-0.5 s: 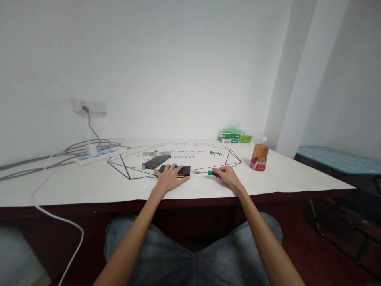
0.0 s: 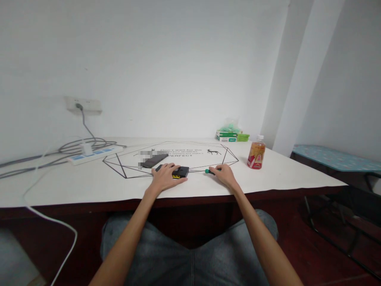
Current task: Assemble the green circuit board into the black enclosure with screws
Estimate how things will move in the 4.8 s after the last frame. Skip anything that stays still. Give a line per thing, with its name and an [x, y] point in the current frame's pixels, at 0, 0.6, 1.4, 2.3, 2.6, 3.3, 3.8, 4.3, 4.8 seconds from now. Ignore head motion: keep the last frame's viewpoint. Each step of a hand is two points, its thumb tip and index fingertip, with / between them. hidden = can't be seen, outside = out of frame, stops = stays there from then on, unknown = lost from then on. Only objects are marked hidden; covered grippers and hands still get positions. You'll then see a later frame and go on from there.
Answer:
right hand: [210, 167]/[215, 176] [209, 167]/[214, 176] [208, 167]/[212, 176] [208, 173]/[212, 170] [208, 174]/[209, 170] [209, 174]/[209, 170] [207, 173]/[209, 172] [207, 170]/[211, 176] [207, 175]/[209, 172]

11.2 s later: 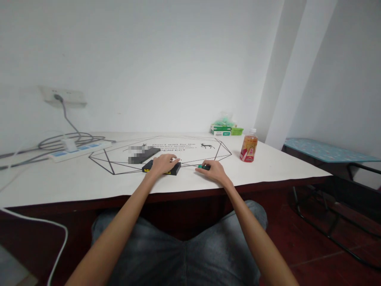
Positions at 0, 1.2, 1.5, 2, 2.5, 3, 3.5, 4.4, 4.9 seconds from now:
green and black screwdriver: [201, 166] [198, 173] stops
left hand: [179, 160]/[177, 160] [168, 160]/[168, 161] [168, 161]/[168, 160] [167, 161]/[169, 161] [168, 161]/[169, 161] [169, 161]/[169, 162] [177, 174]/[169, 162] stops
right hand: [197, 169]/[203, 171] [196, 178]/[201, 175] [196, 170]/[201, 170] [195, 173]/[201, 171] stops

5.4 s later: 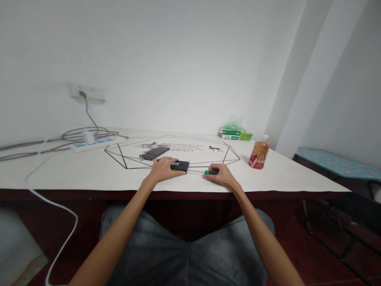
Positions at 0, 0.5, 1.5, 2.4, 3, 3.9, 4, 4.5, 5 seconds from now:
left hand: [185, 172]/[178, 161] [185, 172]/[178, 161] [185, 172]/[178, 161] [187, 172]/[184, 162] [195, 166]/[194, 168] [177, 171]/[180, 162] [178, 169]/[179, 161] [182, 161]/[174, 163] [187, 160]/[188, 157]
right hand: [204, 176]/[211, 176] [205, 174]/[211, 175] [204, 176]/[209, 174] [208, 170]/[213, 173] stops

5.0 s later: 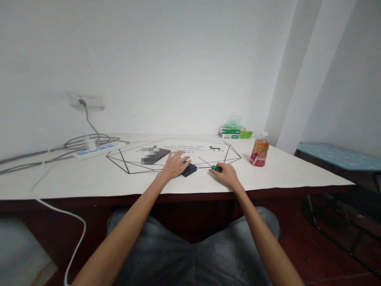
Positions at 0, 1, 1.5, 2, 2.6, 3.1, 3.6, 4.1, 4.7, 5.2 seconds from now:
left hand: [188, 162]/[189, 159] [188, 162]/[186, 165] stops

